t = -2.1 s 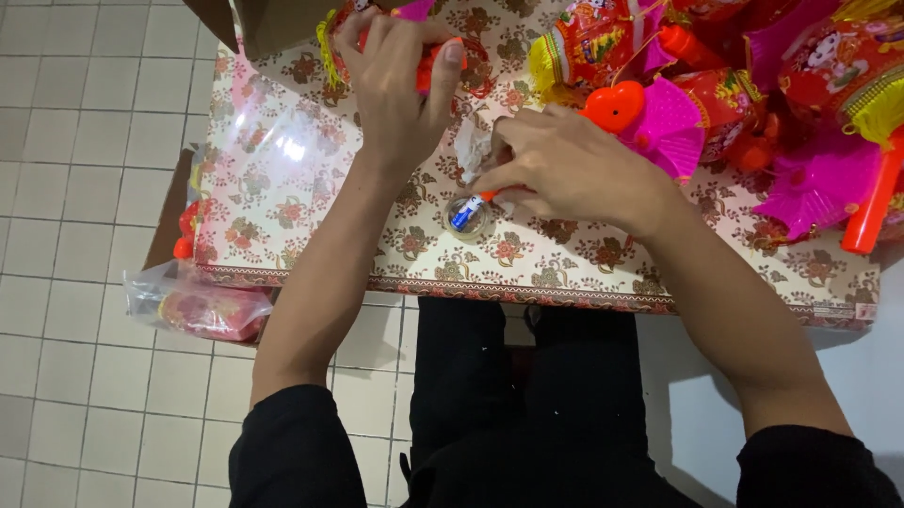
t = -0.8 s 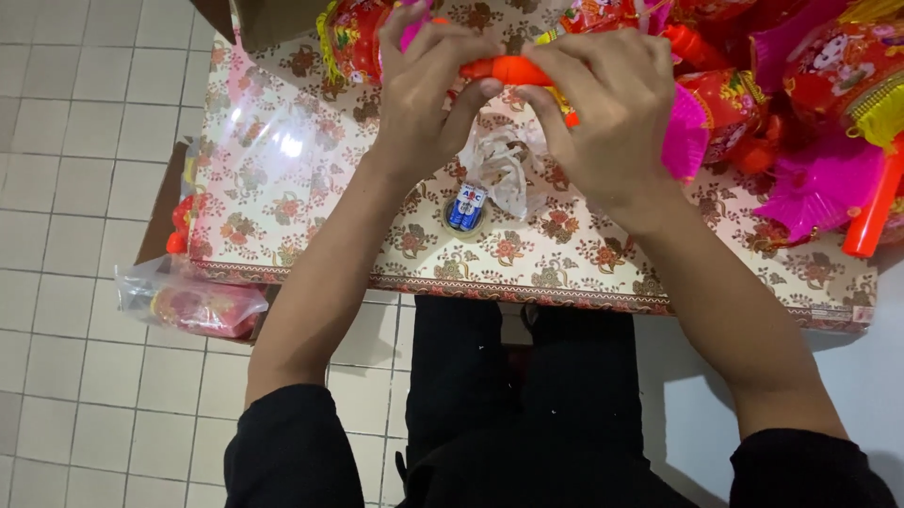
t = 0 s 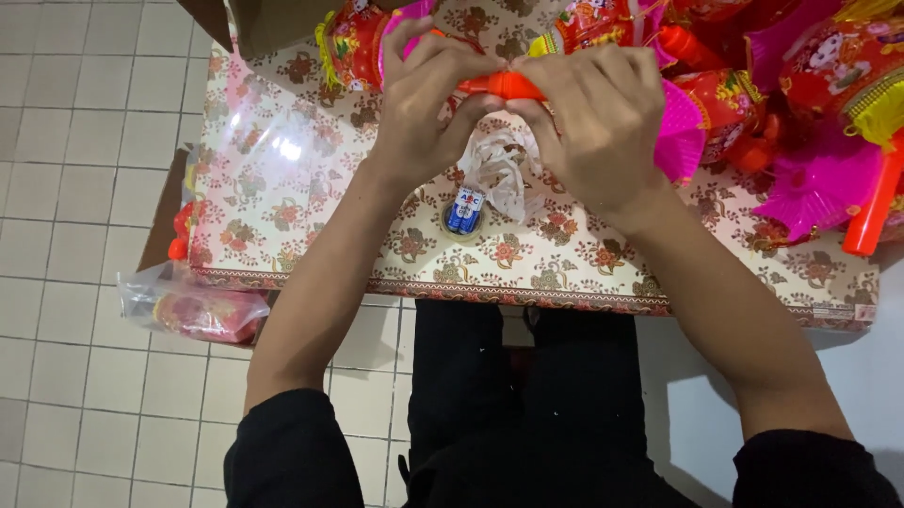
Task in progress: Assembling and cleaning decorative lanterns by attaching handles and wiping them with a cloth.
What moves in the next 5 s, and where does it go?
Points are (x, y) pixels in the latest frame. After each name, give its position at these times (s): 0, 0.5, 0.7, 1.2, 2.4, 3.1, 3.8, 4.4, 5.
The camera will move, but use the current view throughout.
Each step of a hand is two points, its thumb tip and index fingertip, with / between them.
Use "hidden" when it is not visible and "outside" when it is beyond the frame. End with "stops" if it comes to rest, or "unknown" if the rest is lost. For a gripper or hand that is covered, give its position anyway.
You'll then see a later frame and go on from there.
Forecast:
red lantern with pink roof and yellow tassel: (367, 45) (364, 45) (367, 45) (363, 43) (368, 41) (404, 61) (451, 74) (424, 71) (432, 77)
orange plastic lantern handle: (528, 86) (509, 93) (528, 89) (521, 74) (515, 76) (539, 74) (565, 42) (553, 70) (558, 71)
left hand: (503, 93)/(500, 71) (495, 91)/(496, 76) (508, 91)/(505, 70) (486, 71)/(486, 47) (478, 77)/(478, 53) (352, 40)/outside (430, 49)/(454, 34) (370, 45)/(405, 54) (374, 49)/(424, 41)
right hand: (497, 98)/(520, 61) (490, 91)/(513, 74) (505, 95)/(520, 66) (542, 66)/(532, 42) (501, 86)/(526, 52) (555, 54)/(515, 100) (588, 37)/(540, 51) (567, 65)/(536, 106) (586, 80)/(547, 119)

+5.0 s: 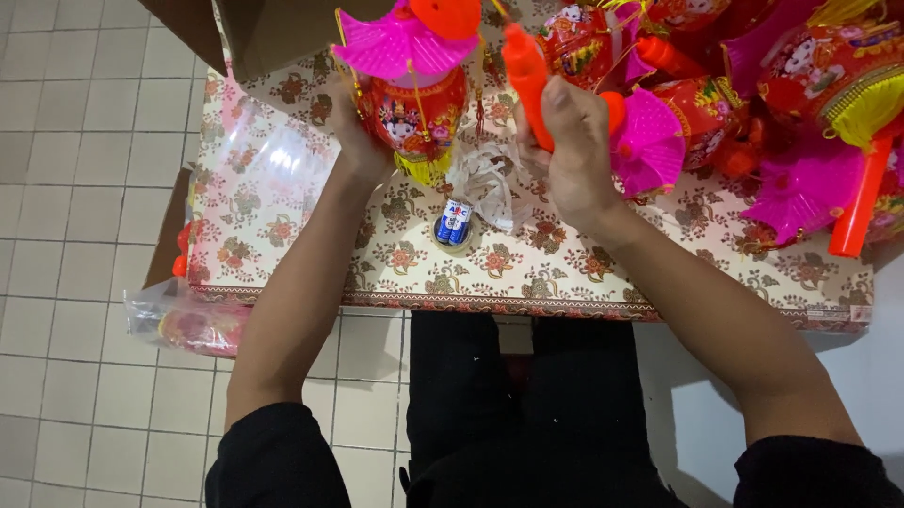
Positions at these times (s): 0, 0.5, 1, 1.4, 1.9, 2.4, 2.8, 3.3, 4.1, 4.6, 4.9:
red lantern with pink roof and yellow tassel: (412, 96) (428, 93) (422, 102) (364, 55) (425, 63) (468, 76) (474, 83) (450, 81) (460, 103) (467, 72) (467, 83)
orange plastic lantern handle: (531, 87) (529, 66) (465, 39) hidden hidden hidden hidden hidden hidden (430, 131) (415, 99)
crumpled white cloth: (487, 183) (487, 183) (487, 183) (463, 173) (478, 110) (511, 126) (524, 125) (515, 121) (546, 108) (547, 89) (553, 101)
left hand: (357, 71)/(406, 61) (371, 72)/(430, 44) (353, 89)/(439, 58) (303, 77)/(367, 21) (394, 45)/(414, 43) (462, 124)/(471, 64) (447, 109)/(461, 77) (405, 72)/(436, 85) (415, 65)/(432, 90) (407, 63)/(445, 57) (455, 132)/(458, 53)
right hand: (556, 96)/(525, 132) (520, 86)/(509, 42) (479, 109)/(491, 71) (481, 194)/(445, 140) (501, 113)/(506, 110) (490, 102)/(528, 59) (481, 125)/(482, 113) (514, 151)/(508, 42) (534, 110)/(535, 149) (530, 121)/(528, 78) (538, 105)/(499, 125)

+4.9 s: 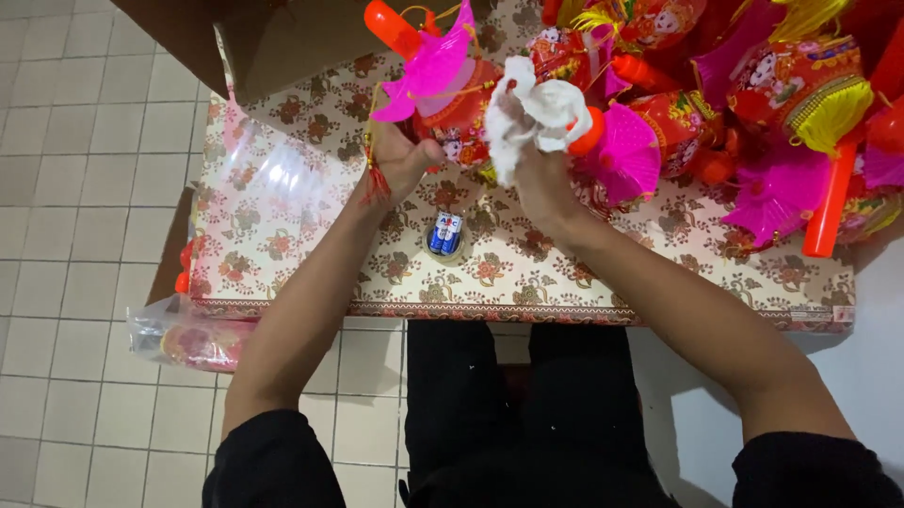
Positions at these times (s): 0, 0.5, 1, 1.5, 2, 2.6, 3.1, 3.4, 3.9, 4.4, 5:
red lantern with pink roof and yellow tassel: (455, 102) (451, 83) (464, 89) (460, 88) (464, 102) (465, 102) (471, 101) (438, 75) (438, 71) (368, 61) (392, 74)
orange plastic lantern handle: (407, 118) (375, 60) (391, 73) (380, 80) (395, 87) (421, 102) (412, 91) (366, 71) (368, 74) (373, 106) (379, 148)
crumpled white cloth: (531, 116) (561, 143) (518, 102) (514, 108) (531, 93) (494, 113) (511, 92) (470, 137) (473, 132) (470, 133) (464, 187)
left hand: (444, 147)/(446, 74) (474, 134)/(434, 70) (480, 129)/(449, 80) (447, 110)/(424, 71) (461, 121)/(442, 87) (463, 120)/(470, 82) (462, 119)/(453, 81) (440, 100)/(409, 73) (439, 95)/(405, 82) (374, 62)/(345, 47) (382, 90)/(381, 75)
right hand: (523, 120)/(488, 140) (533, 132)/(537, 132) (511, 101)/(517, 84) (505, 103)/(504, 90) (515, 85)/(519, 73) (500, 102)/(490, 97) (510, 89)/(510, 78) (473, 127)/(468, 122) (475, 129)/(472, 122) (476, 135)/(468, 120) (437, 226)/(468, 63)

